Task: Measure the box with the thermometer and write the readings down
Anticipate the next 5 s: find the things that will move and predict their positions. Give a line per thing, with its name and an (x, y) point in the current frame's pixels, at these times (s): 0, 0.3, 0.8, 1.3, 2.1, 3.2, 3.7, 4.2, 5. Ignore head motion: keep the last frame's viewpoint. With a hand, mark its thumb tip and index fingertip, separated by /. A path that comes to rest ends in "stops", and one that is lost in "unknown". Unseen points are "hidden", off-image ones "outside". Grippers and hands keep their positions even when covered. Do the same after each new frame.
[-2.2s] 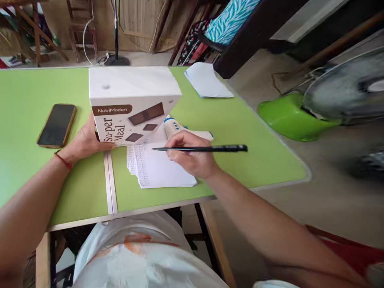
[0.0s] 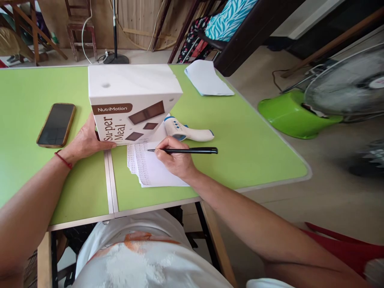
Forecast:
white NutriMotion Super Meal box: (134, 106) (134, 106) (134, 106) (135, 106) (134, 105) (128, 107) (133, 115) stops
black pen: (183, 150) (182, 152) (183, 150) (184, 150) (184, 150) (172, 158) stops
white and blue infrared thermometer: (186, 131) (186, 131) (186, 131) (186, 131) (186, 131) (224, 101) (153, 130) stops
left hand: (118, 146)/(113, 122) (119, 147)/(113, 121) (119, 147)/(113, 117) (119, 147)/(113, 118) (118, 146)/(113, 117) (115, 131)/(108, 115) (119, 138)/(109, 122) stops
right hand: (158, 150)/(160, 154) (157, 151)/(161, 155) (158, 150)/(161, 153) (158, 149)/(162, 153) (159, 150)/(162, 155) (195, 127)/(197, 112) (141, 143)/(140, 135) (138, 144)/(138, 144) (137, 143)/(135, 143)

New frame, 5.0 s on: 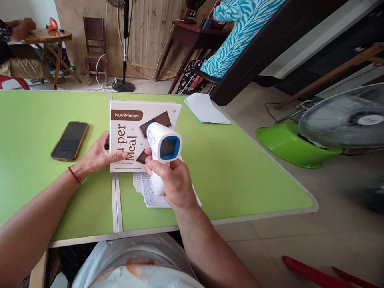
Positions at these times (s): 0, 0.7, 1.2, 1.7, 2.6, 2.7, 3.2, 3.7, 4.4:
white NutriMotion Super Meal box: (143, 136) (144, 137) (141, 124) stops
black pen: (178, 178) (178, 178) (178, 178) (179, 180) (190, 173) stops
white and blue infrared thermometer: (161, 152) (174, 158) (192, 151) (195, 153) stops
left hand: (129, 157)/(122, 139) (129, 156)/(122, 138) (128, 151)/(118, 125) unknown
right hand: (147, 162)/(144, 161) (165, 163)/(156, 156) (193, 158)/(186, 146) (181, 167)/(170, 170) (161, 171)/(164, 175) (161, 171)/(164, 175) (159, 171)/(164, 175) (161, 172)/(165, 175) (163, 171)/(165, 175)

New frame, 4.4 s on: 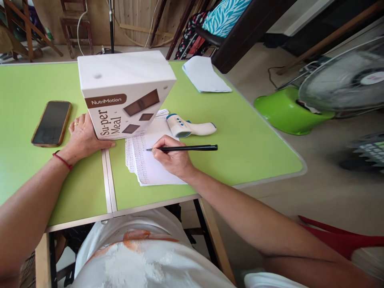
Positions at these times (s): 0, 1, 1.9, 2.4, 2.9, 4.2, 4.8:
white NutriMotion Super Meal box: (125, 96) (125, 96) (125, 96) (124, 97) (128, 101) (130, 108) (130, 109)
black pen: (182, 148) (183, 148) (176, 165) (171, 171) (173, 167) (167, 186) (167, 186)
white and blue infrared thermometer: (188, 126) (188, 126) (188, 126) (188, 126) (188, 126) (152, 124) (150, 124)
left hand: (115, 148)/(103, 117) (114, 146)/(101, 115) (113, 146)/(100, 116) (117, 139)/(106, 112) (118, 138)/(104, 110) (119, 139)/(111, 123) (118, 141)/(110, 121)
right hand: (155, 150)/(157, 154) (156, 150)/(158, 154) (157, 161)/(161, 150) (152, 174)/(158, 156) (156, 163)/(157, 147) (141, 135)/(144, 145) (137, 136)/(135, 137)

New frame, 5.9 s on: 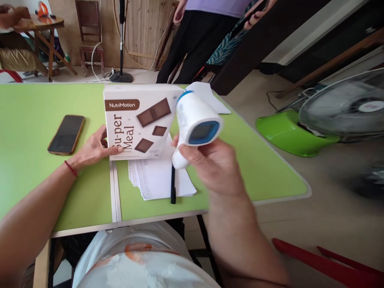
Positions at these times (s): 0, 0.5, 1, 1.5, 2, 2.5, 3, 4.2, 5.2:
white NutriMotion Super Meal box: (141, 122) (140, 115) stops
black pen: (173, 178) (173, 178) (175, 164) (189, 163) (185, 167) (184, 168) (184, 167) (187, 168) (188, 175)
white and blue infrared thermometer: (194, 126) (177, 141) (180, 142) stops
left hand: (124, 150)/(118, 132) (125, 148)/(116, 123) unknown
right hand: (173, 148)/(174, 142) (183, 148)/(177, 136) (178, 164)/(176, 167) (158, 165)/(161, 165) (157, 166)/(160, 170) (157, 166)/(161, 170) (158, 166)/(161, 170) (160, 165)/(163, 169) (164, 160)/(160, 159)

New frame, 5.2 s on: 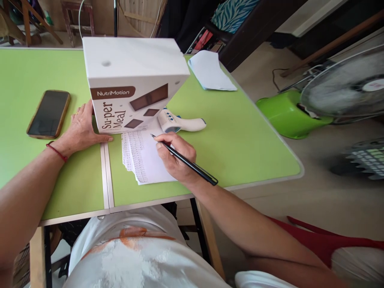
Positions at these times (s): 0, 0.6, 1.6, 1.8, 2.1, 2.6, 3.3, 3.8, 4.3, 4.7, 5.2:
white NutriMotion Super Meal box: (133, 88) (133, 88) (129, 92) (129, 86) (127, 97) (128, 97) (130, 97) (131, 97) (131, 97) (125, 82) (131, 83)
black pen: (185, 160) (164, 155) (160, 159) stops
white and blue infrared thermometer: (179, 123) (179, 123) (169, 121) (174, 121) (204, 141) (146, 152) (144, 153) (145, 153) (144, 154) (202, 121) (176, 120)
left hand: (112, 140)/(104, 105) (112, 140)/(103, 108) (117, 130)/(105, 103) (115, 127)/(103, 104) (113, 126)/(109, 111) unknown
right hand: (159, 144)/(155, 143) (161, 141)/(148, 136) (182, 131)/(168, 115) (180, 130)/(174, 116) (182, 162)/(177, 157) (134, 165)/(134, 162) (131, 163)/(131, 164) (131, 164)/(130, 164) (130, 164)/(129, 163) (175, 148)/(176, 140) (180, 129)/(174, 120)

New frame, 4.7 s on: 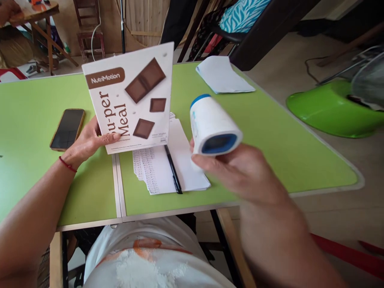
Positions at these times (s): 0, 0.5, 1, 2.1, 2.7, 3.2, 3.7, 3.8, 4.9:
white NutriMotion Super Meal box: (132, 100) (138, 99) stops
black pen: (173, 169) (173, 169) (174, 159) (198, 160) (198, 161) (198, 161) (198, 160) (199, 159) (201, 176)
white and blue infrared thermometer: (211, 130) (187, 128) (191, 130) stops
left hand: (123, 137)/(120, 117) (128, 134)/(117, 109) (124, 148)/(117, 121) (126, 147)/(117, 121) (126, 147)/(117, 120) (126, 148)/(118, 121) (125, 148)/(119, 121) (125, 148)/(119, 121) (123, 149)/(112, 121)
right hand: (186, 157)/(187, 149) (193, 136)/(186, 127) (178, 149)/(176, 155) (165, 160)/(169, 165) (164, 161)/(169, 165) (165, 160)/(170, 165) (165, 160)/(171, 164) (165, 160)/(171, 164) (172, 154)/(167, 154)

